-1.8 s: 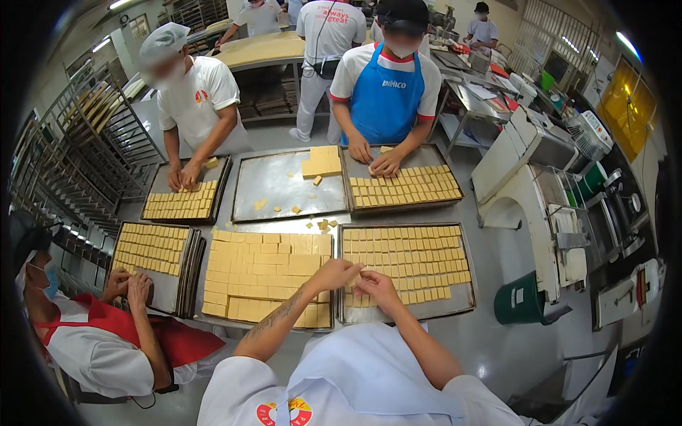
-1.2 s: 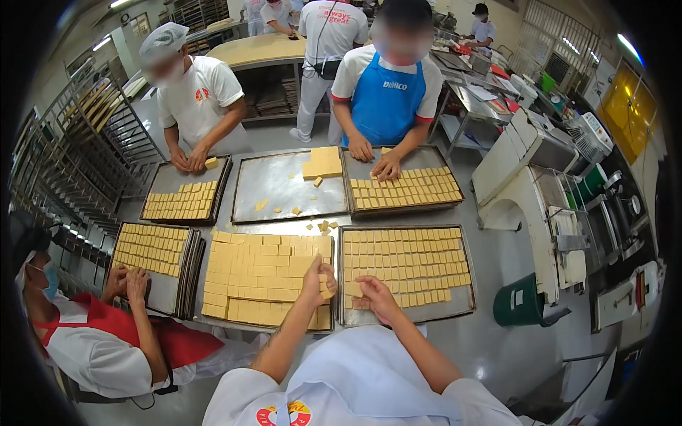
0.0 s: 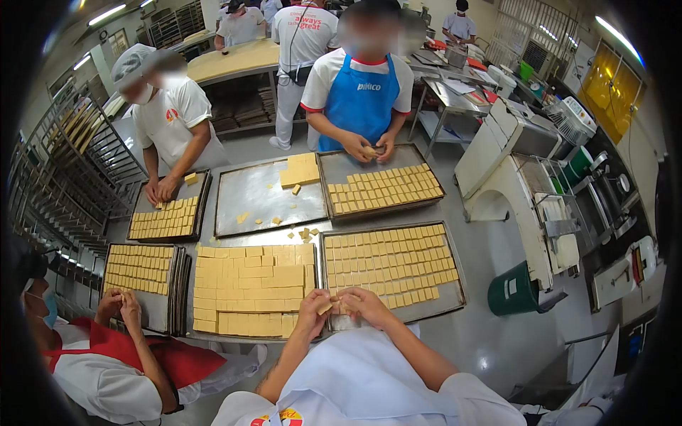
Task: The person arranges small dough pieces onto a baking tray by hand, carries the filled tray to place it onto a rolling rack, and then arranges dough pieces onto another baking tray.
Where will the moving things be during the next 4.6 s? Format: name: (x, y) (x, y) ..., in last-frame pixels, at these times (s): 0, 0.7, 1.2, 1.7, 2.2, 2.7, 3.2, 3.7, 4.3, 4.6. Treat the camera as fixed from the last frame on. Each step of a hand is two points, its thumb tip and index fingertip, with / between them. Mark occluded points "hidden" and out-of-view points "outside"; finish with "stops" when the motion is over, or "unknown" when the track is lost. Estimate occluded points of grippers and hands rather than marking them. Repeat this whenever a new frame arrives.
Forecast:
small stack of yellow dough pieces: (325, 308) (343, 310) (346, 311) (322, 322) (320, 315) (322, 310) (320, 310) (324, 307) (322, 306) (315, 305)
left hand: (328, 295)/(329, 293) (351, 310)/(353, 304) (345, 305)/(350, 300) (326, 311)/(329, 308) (326, 313)/(327, 311) (331, 311)/(331, 312) (329, 309)/(325, 305) (333, 310)/(329, 305) (333, 309)/(330, 303) (325, 307)/(324, 299)
right hand: (344, 297)/(338, 296) (355, 305)/(350, 302) (358, 303)/(350, 300) (345, 306)/(338, 303) (329, 309)/(325, 302) (334, 306)/(330, 300) (332, 304)/(329, 298) (336, 304)/(333, 296) (337, 300)/(336, 290) (343, 298)/(342, 288)

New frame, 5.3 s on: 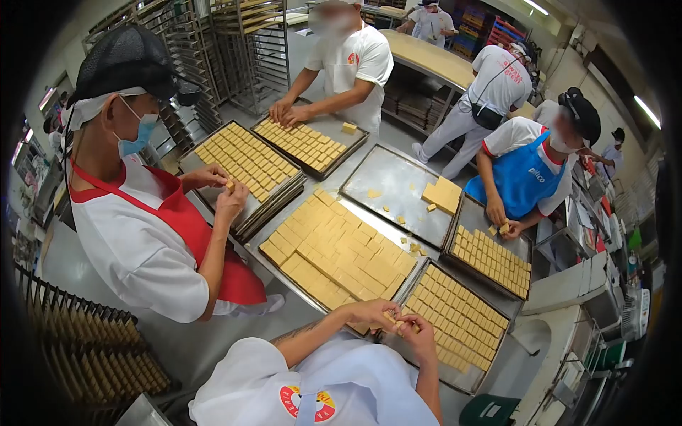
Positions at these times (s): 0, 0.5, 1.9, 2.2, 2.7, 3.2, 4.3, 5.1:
small stack of yellow dough pieces: (390, 317) (388, 321) (399, 322) (404, 324) (400, 322) (397, 310) (400, 309) (407, 321)
yellow dough piece: hidden hidden hidden hidden hidden hidden (433, 351) (475, 372)
left hand: (396, 329)/(397, 323) (391, 332)/(387, 330) (403, 332)/(402, 326) (404, 335)/(403, 331) (401, 328)/(398, 326) (399, 315)/(393, 314) (403, 313)/(399, 317) (411, 320)/(409, 323)
right hand: (399, 325)/(402, 320) (396, 320)/(398, 319) (405, 322)/(407, 321) (407, 325)/(408, 325) (408, 320)/(411, 317) outside (429, 352)/(427, 346) (474, 374)/(477, 370)

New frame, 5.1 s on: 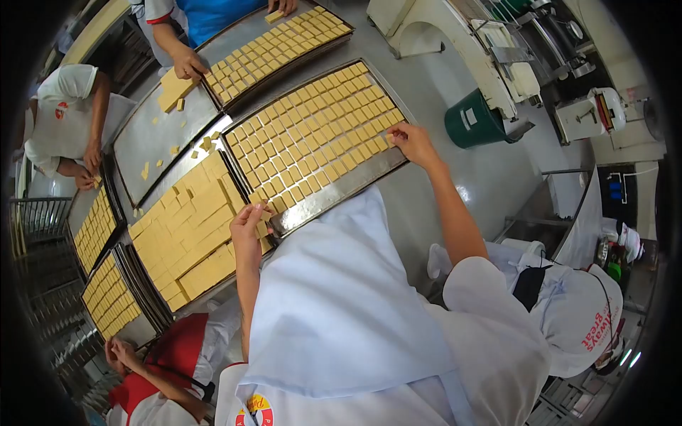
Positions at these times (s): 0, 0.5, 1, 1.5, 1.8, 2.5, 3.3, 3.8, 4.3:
small stack of yellow dough pieces: (259, 209) (265, 213) (266, 204) (298, 200) (288, 211) (260, 221) (262, 221) (263, 221) (269, 208)
yellow dough piece: hidden hidden hidden hidden (347, 152) (390, 132) (380, 138) stops
left hand: (259, 205)/(265, 205) (263, 209)/(270, 208) (268, 202)/(271, 204) (313, 201)/(307, 201) (292, 194)/(295, 183) (255, 212)/(264, 200) (258, 211)/(264, 199) (259, 213)/(266, 195) (270, 199)/(271, 181)
right hand: (394, 138)/(392, 131) (395, 145)/(391, 135) (395, 141)/(392, 133) (314, 195)/(309, 188) (358, 152)/(359, 143) (404, 135)/(400, 127) (394, 143)/(388, 133) (400, 139)/(397, 129) (349, 149)/(344, 135)

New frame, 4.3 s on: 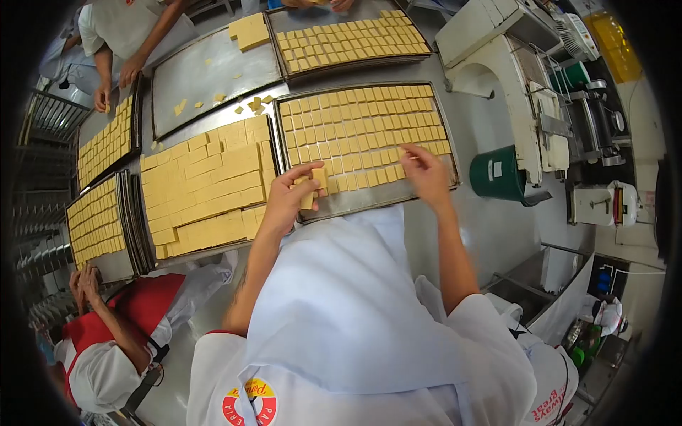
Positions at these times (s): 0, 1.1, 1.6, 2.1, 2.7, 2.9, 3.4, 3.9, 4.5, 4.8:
small stack of yellow dough pieces: (310, 191) (320, 190) (329, 182) (278, 157) (217, 148) (217, 149) (259, 175) (293, 182) (260, 203) (260, 226)
yellow dough piece: hidden (362, 175) (392, 171) (378, 172) (457, 165) (451, 163) (450, 163) (443, 164) stops
yellow dough piece: hidden hidden hidden hidden hidden hidden hidden hidden (322, 191) (308, 211)
left hand: (316, 182)/(321, 165) (328, 182)/(328, 163) (352, 182)/(350, 182) (293, 145)/(294, 145) (213, 118)/(212, 120) (214, 111)/(215, 112) (259, 160)/(271, 149) (301, 182)/(302, 168) (254, 185)/(264, 183) (254, 225)/(260, 207)
right hand: (402, 162)/(402, 148) (363, 177)/(356, 162) (396, 173)/(387, 157) (377, 175)/(374, 162) (458, 164)/(458, 157) (451, 163)/(453, 157) (451, 170)/(451, 157) (441, 163)/(445, 152) (327, 197)/(327, 185) (311, 211)/(312, 202)

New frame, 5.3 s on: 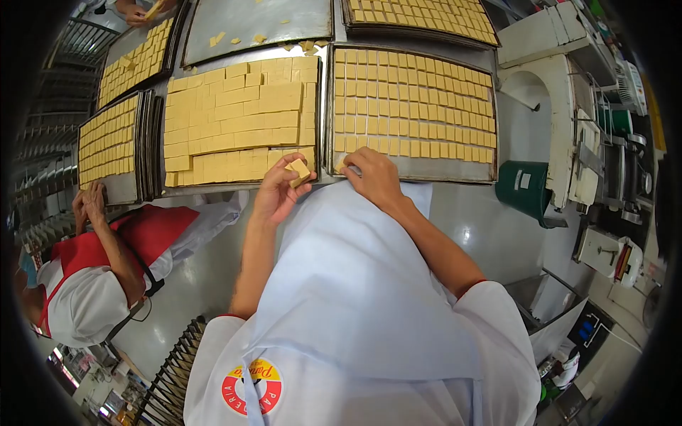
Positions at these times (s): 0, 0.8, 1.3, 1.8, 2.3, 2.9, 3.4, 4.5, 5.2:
small stack of yellow dough pieces: (298, 171) (326, 161) (333, 156) (299, 153) (309, 161) (332, 155) (305, 160) (335, 164) (337, 168)
yellow dough piece: hidden (350, 160) (358, 153) (368, 165) (356, 164) (360, 166) stops
yellow dough piece: hidden hidden hidden hidden hidden (361, 152) (374, 165) hidden hidden
left hand: (293, 172)/(300, 156) (349, 166)/(346, 146) (354, 164)/(347, 149) (309, 147)/(303, 141) (319, 159)/(314, 151) (351, 159)/(350, 148) (304, 152)/(314, 136) (360, 168)/(353, 137) (358, 173)/(358, 150)
right hand: (345, 171)/(351, 166) (357, 159)/(352, 147) (363, 161)/(358, 139) (368, 166)/(373, 160) (357, 167)/(365, 162) (365, 157)/(368, 145) (377, 167)/(383, 161) (365, 163)/(363, 143) (374, 167)/(371, 147)

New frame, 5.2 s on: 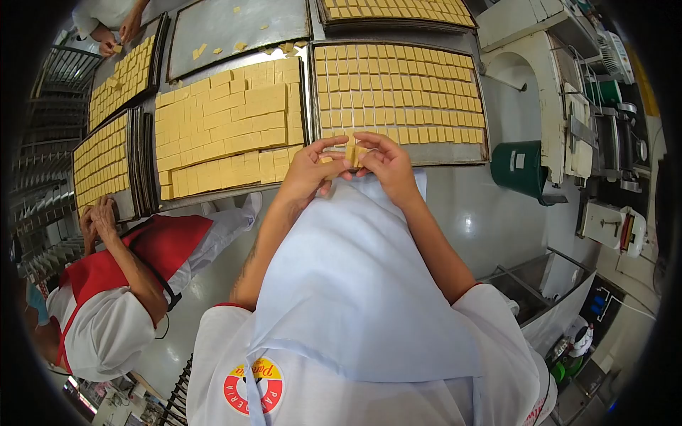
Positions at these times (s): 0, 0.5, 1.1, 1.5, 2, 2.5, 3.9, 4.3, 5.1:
small stack of yellow dough pieces: (326, 161) (312, 149) (314, 151) (334, 154) (326, 147) (338, 147) (337, 137) (332, 147) (367, 155)
yellow dough piece: (351, 152) (381, 151) (374, 153) (386, 151) stops
yellow dough piece: hidden hidden hidden hidden (392, 157) (390, 157) (416, 139) (404, 155) hidden
left hand: (347, 163)/(345, 142) (325, 150)/(326, 144) (325, 152)/(328, 148) (352, 159)/(355, 136) (330, 153)/(337, 130) (343, 153)/(346, 138) (344, 138)/(344, 133) (337, 146)/(338, 145) (369, 164)/(369, 128)
right hand: (362, 156)/(357, 136) (385, 152)/(387, 147) (378, 158)/(383, 156) (386, 149)/(388, 135) (394, 156)/(399, 153) (392, 158)/(396, 155) (420, 137)/(419, 127) (409, 153)/(412, 148) (401, 157)/(406, 141)

